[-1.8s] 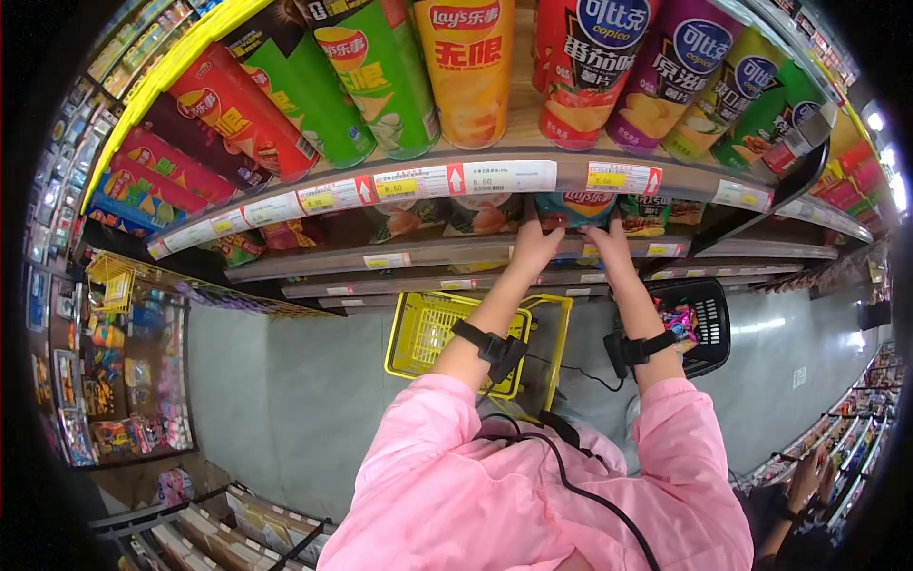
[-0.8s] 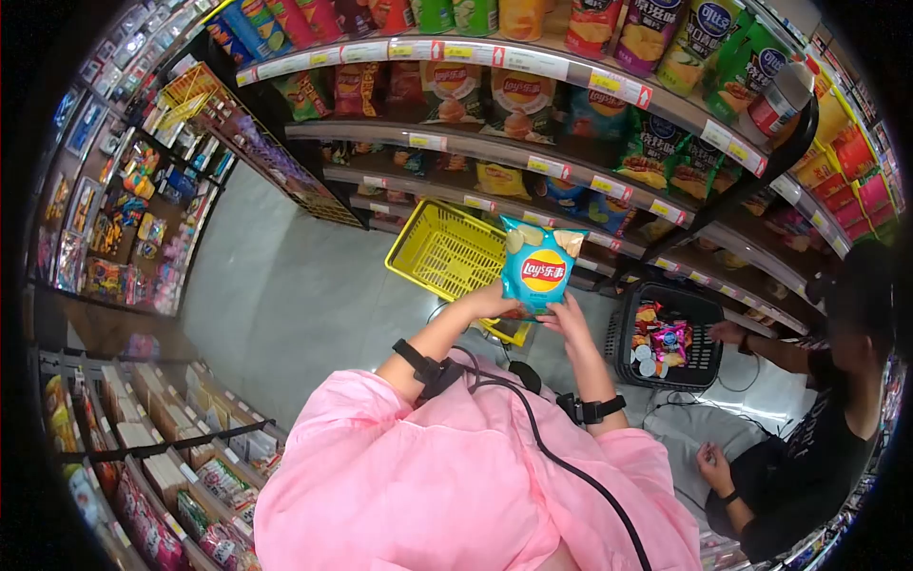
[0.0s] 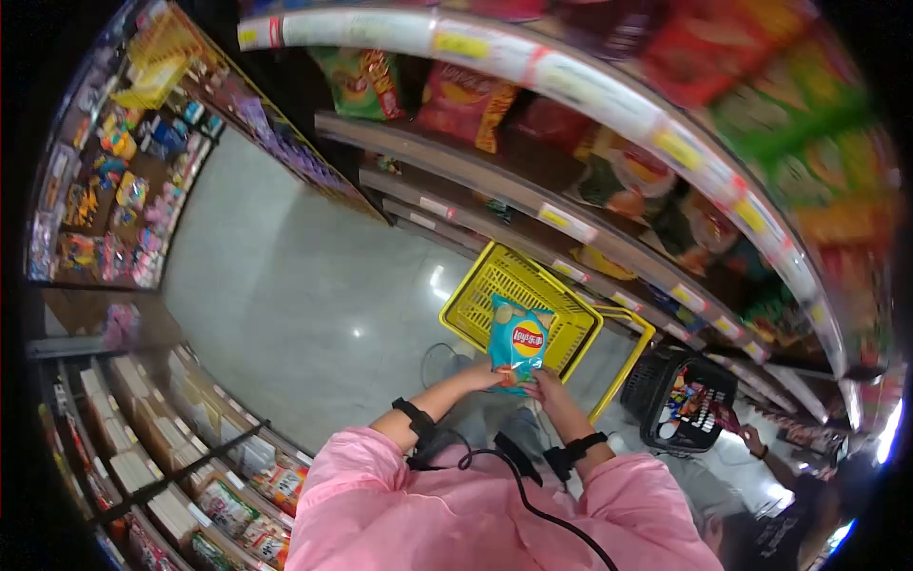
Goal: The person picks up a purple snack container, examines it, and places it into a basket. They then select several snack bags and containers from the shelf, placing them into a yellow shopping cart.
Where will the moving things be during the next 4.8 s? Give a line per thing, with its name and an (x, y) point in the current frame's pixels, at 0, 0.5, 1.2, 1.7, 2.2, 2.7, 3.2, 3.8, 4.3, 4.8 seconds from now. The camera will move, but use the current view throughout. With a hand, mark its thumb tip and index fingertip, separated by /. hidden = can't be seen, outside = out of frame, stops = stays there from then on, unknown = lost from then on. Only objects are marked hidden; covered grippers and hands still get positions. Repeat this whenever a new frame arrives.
teal Lay's chip bag: (519, 341) (483, 322) (489, 310) (494, 309) (528, 310) stops
yellow Lay's chip bag: (606, 264) (606, 264) (606, 264) (606, 264) (613, 261) (612, 270) (516, 307) (494, 299) (499, 306) (506, 307)
left hand: (512, 378)/(514, 362) (466, 330)/(463, 310) (459, 324)/(460, 310) (462, 332)/(465, 322) (512, 312)/(513, 291) (535, 316)/(531, 291) (507, 324)/(493, 306) (486, 337)/(486, 316) (491, 337)/(494, 316) (518, 330)/(509, 303)
right hand: (533, 368)/(534, 362) (507, 331)/(504, 333) (503, 326)/(504, 324) (504, 334)/(515, 324) (620, 279)/(633, 274) (623, 287)/(621, 287) (526, 332)/(518, 335) (507, 317)/(522, 312) (614, 378)/(639, 363) (621, 379)/(643, 364)

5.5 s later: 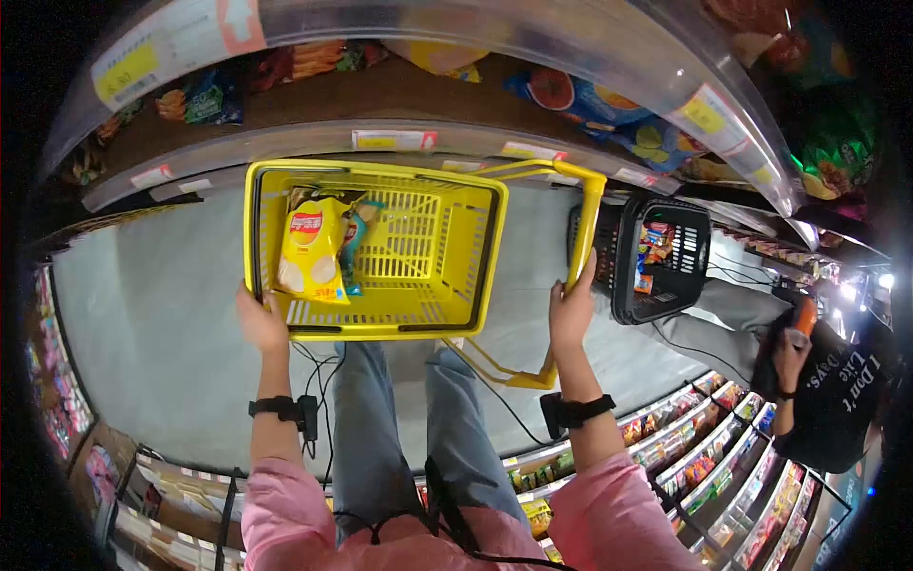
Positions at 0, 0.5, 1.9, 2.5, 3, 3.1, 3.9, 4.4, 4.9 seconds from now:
blue Lay's chip bag: (585, 97) (585, 97) (550, 70) (544, 108) (435, 258) (420, 256) (430, 265) stops
left hand: (267, 292)/(243, 278) (269, 297)/(251, 280) (291, 312)/(248, 297) (387, 277)/(350, 227) (385, 342)/(368, 305) (365, 347)/(352, 313) (241, 557)/(226, 521) (238, 551)/(240, 525) (255, 549)/(263, 531)
right hand: (565, 285)/(601, 252) (569, 287)/(601, 254) (584, 113)/(594, 99) (559, 160)/(562, 147) (449, 300)/(457, 295) (435, 290)/(444, 290) (520, 468)/(519, 448) (488, 536)/(485, 527) (481, 504)/(482, 499)

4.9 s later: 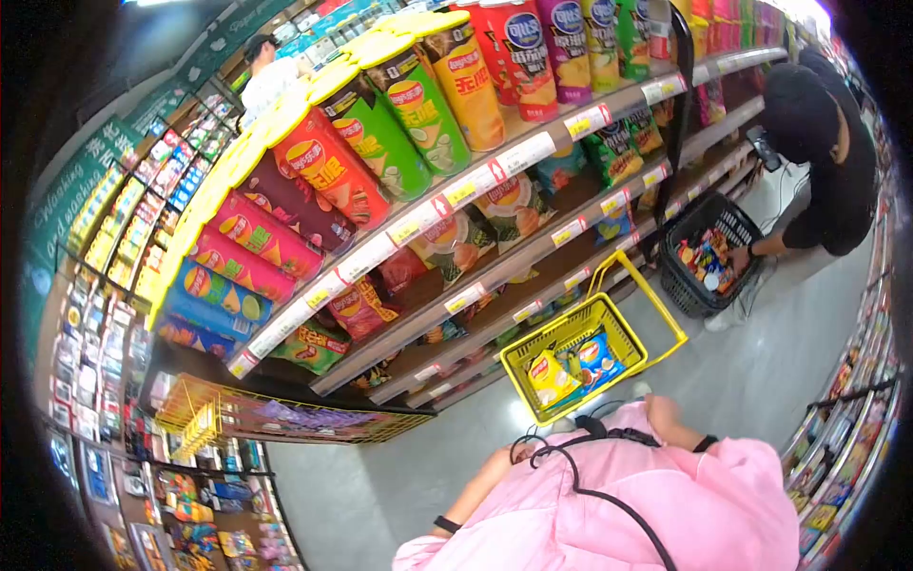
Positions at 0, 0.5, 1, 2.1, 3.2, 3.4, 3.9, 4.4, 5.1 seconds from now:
left hand: (528, 463)/(532, 450) (527, 471)/(536, 461) (561, 452)/(562, 453) (665, 389)/(665, 400) (656, 451)/(650, 444) (659, 456)/(656, 447) (670, 439)/(658, 445) (653, 394)/(641, 403) (521, 227)/(489, 222)
right hand: (644, 409)/(647, 410) (633, 410)/(634, 411) (648, 382)/(652, 383) (697, 342)/(701, 344) (644, 428)/(620, 430) (648, 434)/(639, 436) (635, 406)/(633, 404) (714, 175)/(712, 164) (542, 214)/(542, 197)

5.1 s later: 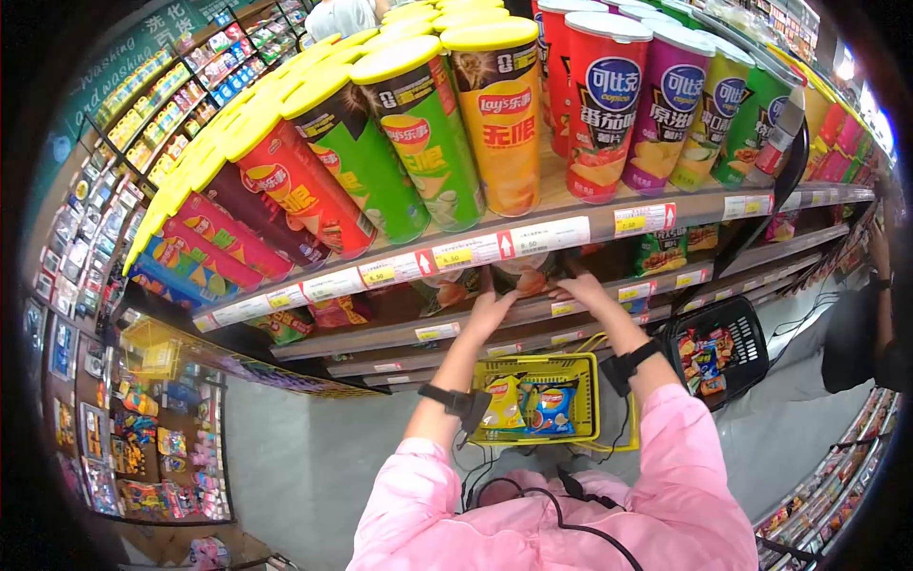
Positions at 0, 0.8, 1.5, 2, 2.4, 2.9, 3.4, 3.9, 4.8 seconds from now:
beige and green Lay's chip bag: (528, 274) (577, 360) (568, 411) stops
beige and green Lay's chip bag: (448, 290) (448, 290) (448, 290) (448, 290) (448, 290) (448, 290) (448, 290) (449, 286) (570, 396)
left hand: (519, 296)/(491, 270) (588, 425)/(562, 380) (570, 438)/(559, 418) (534, 440)/(534, 435) (547, 432)/(549, 430) (544, 431)/(548, 428) (441, 354)/(435, 333) (434, 305)/(425, 292) (568, 421)/(548, 401)
right hand: (551, 283)/(561, 257) (600, 417)/(604, 382) (583, 441)/(593, 421) (645, 430)/(642, 428) (652, 469)/(643, 472) (638, 460)/(635, 461) (575, 426)/(567, 421) (465, 302)/(476, 262) (589, 435)/(596, 413)

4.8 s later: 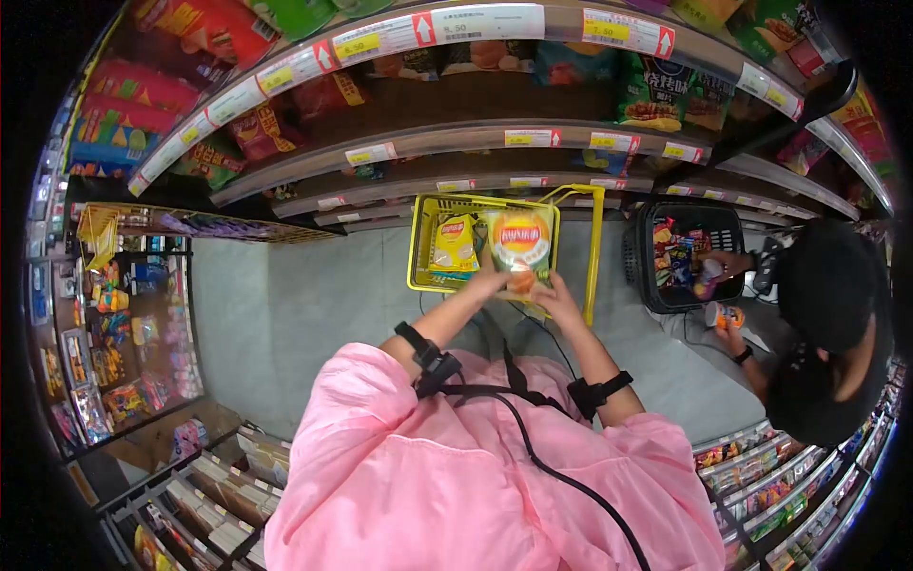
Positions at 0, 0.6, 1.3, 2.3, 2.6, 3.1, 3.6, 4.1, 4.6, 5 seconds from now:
beige and green Lay's chip bag: (521, 247) (508, 258) (492, 245) stops
pink Lay's chip bag: (262, 133) (262, 133) (262, 133) (262, 133) (262, 133) (273, 142) (290, 139) (425, 244) (454, 292) (450, 249)
left hand: (512, 275)/(494, 248) (494, 288)/(485, 265) (422, 295)/(424, 290) (389, 268)/(385, 246) (287, 216)/(269, 191) (248, 162)/(235, 141) (265, 169)/(246, 148) (397, 282)/(389, 240) (443, 313)/(439, 280) (420, 290)/(422, 269)
right hand: (533, 296)/(547, 272) (524, 295)/(535, 280) (608, 315)/(606, 320) (568, 327)/(566, 330) (474, 286)/(473, 280) (283, 163)/(292, 138) (269, 157)/(290, 121) (417, 289)/(436, 262) (450, 302)/(461, 291) (492, 316)/(499, 306)

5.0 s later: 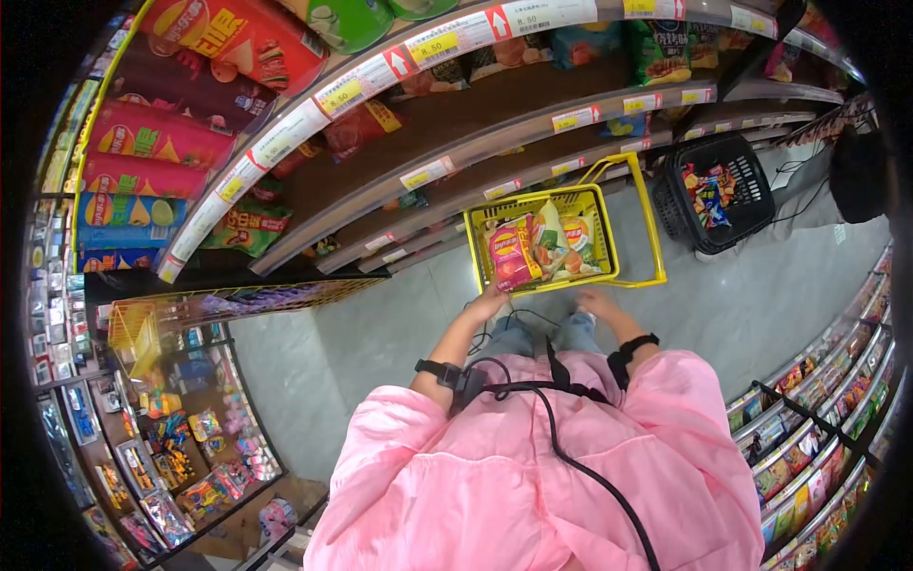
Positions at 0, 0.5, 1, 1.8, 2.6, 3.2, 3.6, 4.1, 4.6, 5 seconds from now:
green Lay's chip bag: (248, 228) (248, 228) (248, 228) (257, 225) (311, 202) (512, 249) (562, 286) (582, 218) stops
left hand: (512, 295)/(504, 275) (520, 274)/(523, 260) (374, 258)/(380, 240) (256, 218)/(213, 232) (315, 226)/(274, 209) (508, 268)/(491, 243) (553, 282)/(551, 270) (530, 271)/(533, 270) (533, 308)/(534, 303) (469, 408)/(470, 389)
right hand: (578, 302)/(578, 292) (617, 339)/(613, 346) (603, 279)/(599, 274) (568, 357)/(570, 353) (554, 289)/(556, 279) (528, 283)/(541, 262) (584, 286)/(581, 294) (608, 267)/(610, 269) (638, 275)/(634, 274) (635, 396)/(635, 391)

